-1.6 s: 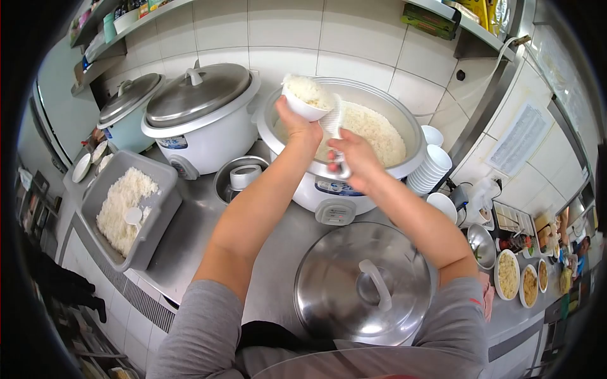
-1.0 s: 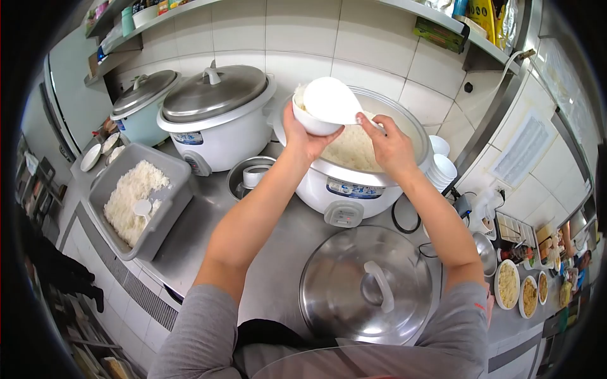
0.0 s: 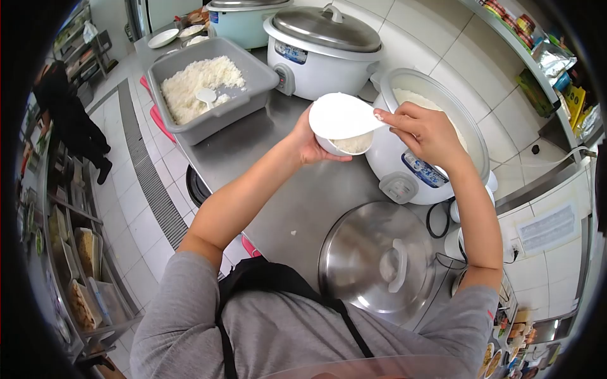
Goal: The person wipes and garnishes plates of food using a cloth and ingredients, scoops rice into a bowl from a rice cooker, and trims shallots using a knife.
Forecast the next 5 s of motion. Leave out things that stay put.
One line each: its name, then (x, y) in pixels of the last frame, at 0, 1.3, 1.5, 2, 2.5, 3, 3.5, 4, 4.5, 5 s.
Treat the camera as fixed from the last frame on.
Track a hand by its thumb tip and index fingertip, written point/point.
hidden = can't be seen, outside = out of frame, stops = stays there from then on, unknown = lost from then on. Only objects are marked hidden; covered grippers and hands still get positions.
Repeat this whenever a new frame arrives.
small white bowl of rice: (343, 133) (217, 190) (177, 215) (161, 211) (170, 205) (257, 200) (247, 222) (236, 254) (317, 332) outside
white rice paddle: (349, 117) (358, 127) (357, 129) (354, 133) (354, 133) (354, 133) (354, 133) (354, 133) hidden hidden
steel rice cooker lid: (379, 265) (379, 265) (379, 265) (379, 265) (379, 265) (370, 295) (453, 134) (442, 119) (453, 125) (453, 125)
left hand: (323, 97)/(349, 111) (191, 174)/(221, 166) (156, 201)/(187, 189) (139, 197)/(166, 188) (152, 189)/(179, 186) (245, 169)/(272, 179) (226, 199)/(252, 201) (217, 230)/(254, 228) (310, 316)/(333, 319) outside
right hand: (401, 125)/(385, 106) (361, 107)/(359, 106) (313, 137)/(316, 135) (261, 162)/(263, 157) (275, 113)/(281, 109) (395, 309)/(407, 308) (486, 111)/(489, 114) (452, 96)/(467, 91) outside/(370, 348) outside

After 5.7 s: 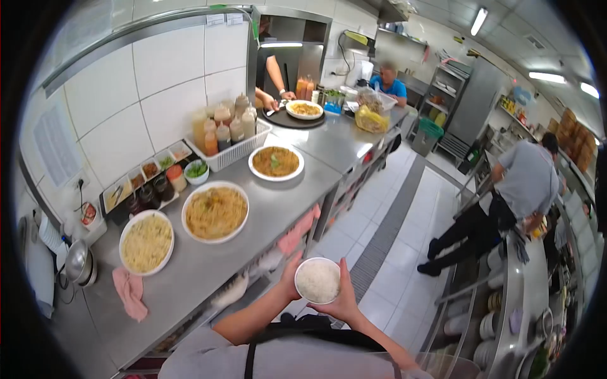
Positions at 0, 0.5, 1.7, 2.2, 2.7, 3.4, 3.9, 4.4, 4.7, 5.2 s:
small white bowl of rice: (318, 280) (314, 182) (339, 147) (339, 150) (339, 130) (321, 116) stops
white plate of orange curry with green garnish: (276, 162) (276, 162) (276, 162) (276, 162) (290, 158) (301, 133) stops
large white bowl of brown noodles: (215, 212) (215, 212) (215, 212) (215, 212) (215, 212) (215, 212) (215, 212) (215, 214) (237, 205) (310, 168)
left hand: (301, 250)/(326, 258) (283, 186)/(287, 197) (371, 203)/(378, 205) (286, 181)/(279, 185) (297, 169)/(289, 172) (309, 138)/(301, 141) (315, 180)/(313, 182) (349, 258)/(345, 260) (314, 234)/(309, 234) (300, 174)/(294, 175)
right hand: (310, 305)/(346, 259) (318, 191)/(329, 159) (342, 152)/(348, 132) (347, 153)/(346, 130) (344, 133)/(345, 116) (327, 120)/(331, 107) (317, 144)/(315, 144) (239, 192)/(232, 191) (263, 181)/(255, 180) (330, 151)/(323, 150)

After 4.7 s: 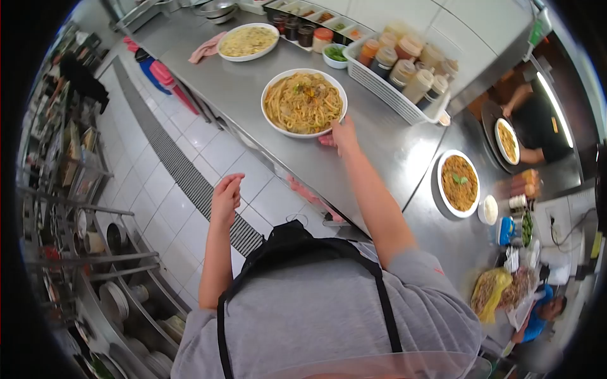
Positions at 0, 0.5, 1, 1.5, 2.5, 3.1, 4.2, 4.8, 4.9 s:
large white bowl of brown noodles: (303, 102) (389, 193) (453, 256) (468, 248) stops
white paper order ticket: outside outside outside outside outside outside hidden (363, 210) (376, 237)
white paper order ticket: outside outside outside outside outside outside hidden (388, 200) (404, 235)
left hand: (238, 177)/(243, 174) (357, 168)/(359, 163) (436, 250)/(437, 245) (385, 182)/(387, 178) (319, 135)/(319, 131) (321, 133)/(321, 131) (317, 133)/(316, 133) (355, 204)/(367, 191) (376, 238)/(379, 217)
right hand: (334, 119)/(339, 112) (419, 221)/(423, 212) (475, 271)/(472, 270) (520, 200)/(514, 204) (539, 125)/(536, 125) outside/(531, 9) unknown

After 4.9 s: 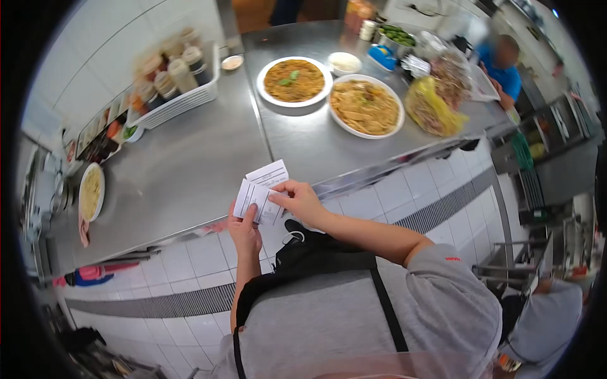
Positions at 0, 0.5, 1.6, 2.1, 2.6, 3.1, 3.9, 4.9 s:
white paper order ticket: (256, 203) (315, 201) (445, 55) (412, 62) (420, 61) stops
white paper order ticket: (268, 175) (440, 113) (443, 49) hidden hidden hidden hidden hidden
small black-handled knife: hidden hidden (442, 108) (442, 108) (445, 106) (440, 101) (453, 101) (460, 100)
left hand: (250, 205)/(240, 189) (309, 194)/(308, 182) (448, 125)/(437, 106) (432, 171)/(418, 158) (441, 193)/(432, 182) (452, 200)/(446, 191) (464, 158)/(456, 153) (458, 199)/(451, 196)
right hand: (272, 195)/(270, 190) (440, 111)/(439, 104) (444, 55)/(441, 50) (413, 56)/(414, 52) (465, 102)/(462, 100) (455, 107)/(452, 100) (472, 105)/(468, 102) (471, 110)/(468, 106)

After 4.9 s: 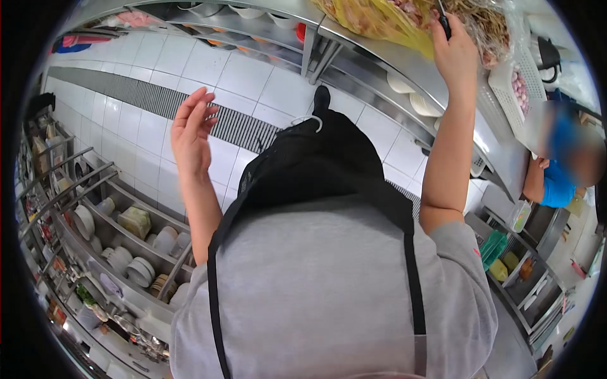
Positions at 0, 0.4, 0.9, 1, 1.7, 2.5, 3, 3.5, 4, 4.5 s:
small black-handled knife: (443, 19) (408, 10) (471, 61) (472, 60) (520, 30) (536, 29) (452, 39) (399, 13) (406, 18) (406, 17)
clear plastic bag of unpeeled shallots: (488, 33) (488, 33) (488, 33) (488, 33) (482, 9) (489, 0) stops
left hand: (203, 102)/(207, 88) outside (445, 10)/(444, 7) (450, 9)/(450, 4) outside (495, 34)/(489, 19) outside outside outside outside
right hand: (434, 24)/(437, 18) (412, 14)/(418, 19) (472, 53)/(468, 56) (474, 51)/(471, 54) (515, 22)/(518, 19) (533, 18)/(530, 16) (484, 26)/(464, 9) outside outside outside

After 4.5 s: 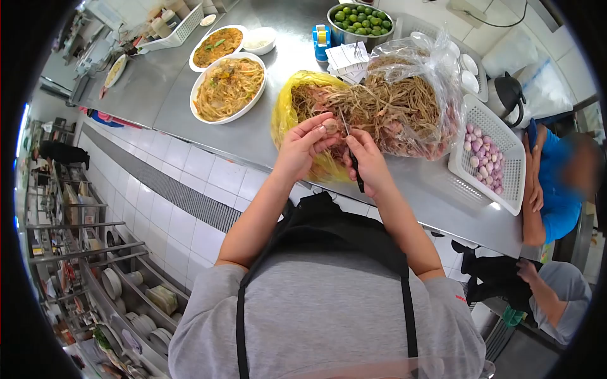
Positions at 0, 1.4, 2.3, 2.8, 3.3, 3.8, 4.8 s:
small black-handled knife: (351, 149) (343, 135) (353, 139) (334, 131) (347, 146) (338, 138) (337, 129)
single shallot: (330, 126) (324, 117) (326, 121) (321, 119) (316, 122) (324, 120) (319, 115)
left hand: (324, 125)/(330, 111) (321, 123)/(320, 105) (321, 124)/(325, 107) (323, 124)/(322, 107) (319, 124)/(320, 107) (324, 125)/(325, 108) (316, 120)/(319, 102)
right hand: (352, 133)/(349, 131) (346, 120)/(341, 123) (351, 128)/(344, 115) (338, 135)/(329, 122) (346, 134)/(341, 119) (339, 138)/(333, 117) (339, 134)/(335, 113)

